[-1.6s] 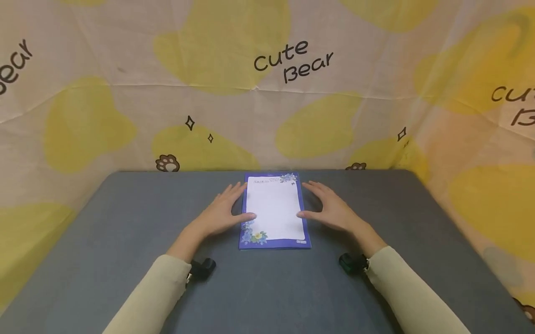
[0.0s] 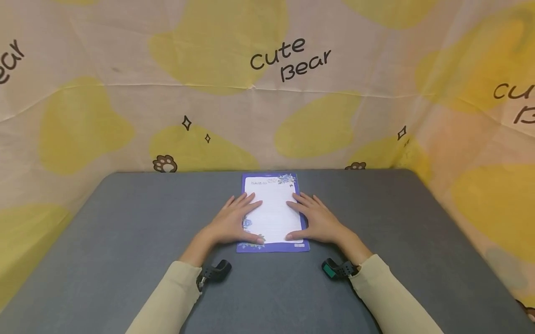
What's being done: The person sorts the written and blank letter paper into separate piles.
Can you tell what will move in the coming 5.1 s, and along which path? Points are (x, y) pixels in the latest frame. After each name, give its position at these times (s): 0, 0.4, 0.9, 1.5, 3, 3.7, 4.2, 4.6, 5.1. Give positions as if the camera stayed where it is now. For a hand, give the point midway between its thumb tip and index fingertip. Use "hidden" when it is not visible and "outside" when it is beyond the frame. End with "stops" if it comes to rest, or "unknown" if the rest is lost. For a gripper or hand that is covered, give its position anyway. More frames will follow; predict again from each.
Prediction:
purple-bordered written letter paper: (272, 211) (272, 211) (272, 211) (273, 204) (274, 201) (275, 196) (277, 197) (279, 196) (290, 196)
left hand: (260, 222) (261, 221) (260, 220) (258, 214) (242, 195) (245, 197) (246, 198) (248, 199) (261, 196)
right hand: (284, 220) (284, 219) (286, 217) (290, 205) (289, 201) (293, 199) (300, 194) (302, 195) (314, 194)

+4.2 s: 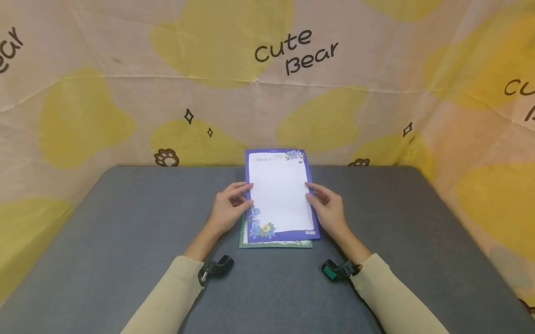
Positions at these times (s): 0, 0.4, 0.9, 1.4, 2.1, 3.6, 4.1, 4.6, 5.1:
purple-bordered written letter paper: (280, 193) (281, 192) (293, 193) (324, 201) (337, 207) (341, 204) stops
green-bordered blank letter paper: (276, 244) (276, 244) (276, 244) (276, 244) (276, 244) (276, 208) stops
left hand: (249, 194) (251, 195) (264, 192) (296, 195) (309, 202) (263, 203) (259, 210) unknown
right hand: (303, 190) (306, 191) (318, 191) (348, 194) (358, 201) (345, 202) (344, 203) (303, 209) (287, 221)

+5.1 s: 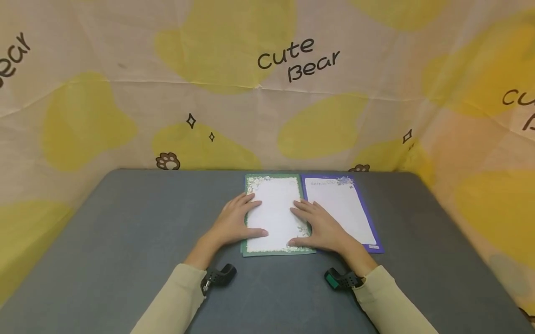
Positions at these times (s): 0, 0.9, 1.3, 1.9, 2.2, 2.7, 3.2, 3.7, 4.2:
green-bordered blank letter paper: (277, 213) (276, 212) (277, 212) (277, 207) (278, 209) (283, 209) (283, 207) (282, 205) (282, 201)
left hand: (261, 217) (262, 219) (262, 218) (261, 214) (264, 216) (261, 209) (255, 201) (254, 202) (251, 197)
right hand: (287, 226) (287, 223) (288, 219) (303, 197) (304, 194) (303, 198) (305, 197) stops

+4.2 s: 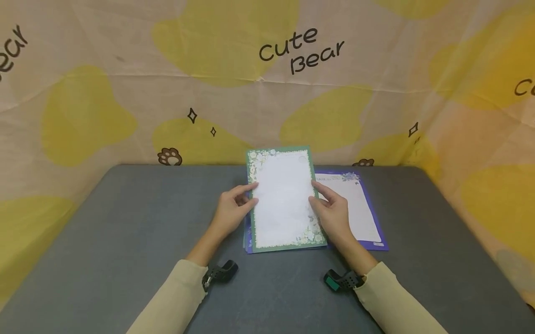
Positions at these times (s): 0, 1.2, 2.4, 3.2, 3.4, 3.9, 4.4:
green-bordered blank letter paper: (284, 197) (241, 186) (215, 196) (213, 206) (212, 207) stops
left hand: (254, 193) (212, 178) (186, 189) (186, 199) (187, 201) (187, 203) (195, 204)
right hand: (308, 189) (269, 179) (241, 190) (238, 202) stops

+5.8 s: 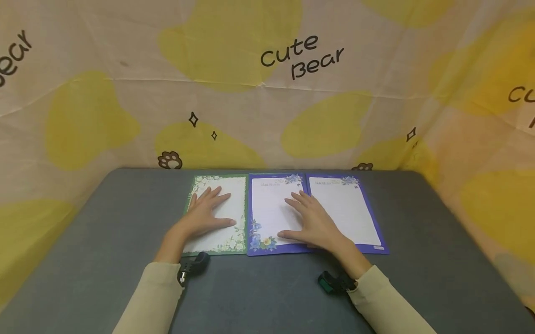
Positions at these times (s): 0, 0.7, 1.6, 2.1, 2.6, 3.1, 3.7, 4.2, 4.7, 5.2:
purple-bordered written letter paper: (279, 212) (279, 212) (282, 212) (283, 211) (283, 209) (283, 203) (288, 196) (308, 189) (341, 184) (356, 193)
left hand: (228, 208) (246, 209) (266, 219) (266, 218) (265, 213) (253, 196) (260, 194) (278, 185) (312, 182) (328, 191)
right hand: (278, 218) (279, 225) (293, 204) (303, 196) (302, 195) (302, 194) (309, 188) (331, 178) (365, 171) (378, 179)

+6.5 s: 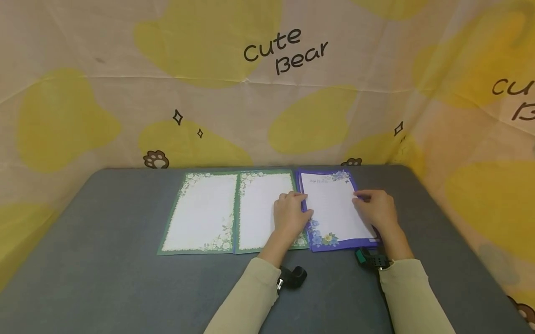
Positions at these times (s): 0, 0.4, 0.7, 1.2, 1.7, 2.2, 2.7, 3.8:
left hand: (307, 203) (307, 205) (308, 205) (302, 195) (266, 196) (250, 203) (252, 211) (250, 210)
right hand: (354, 197) (351, 197) (343, 197) (342, 198) (342, 198) (342, 198) (341, 196) (284, 219)

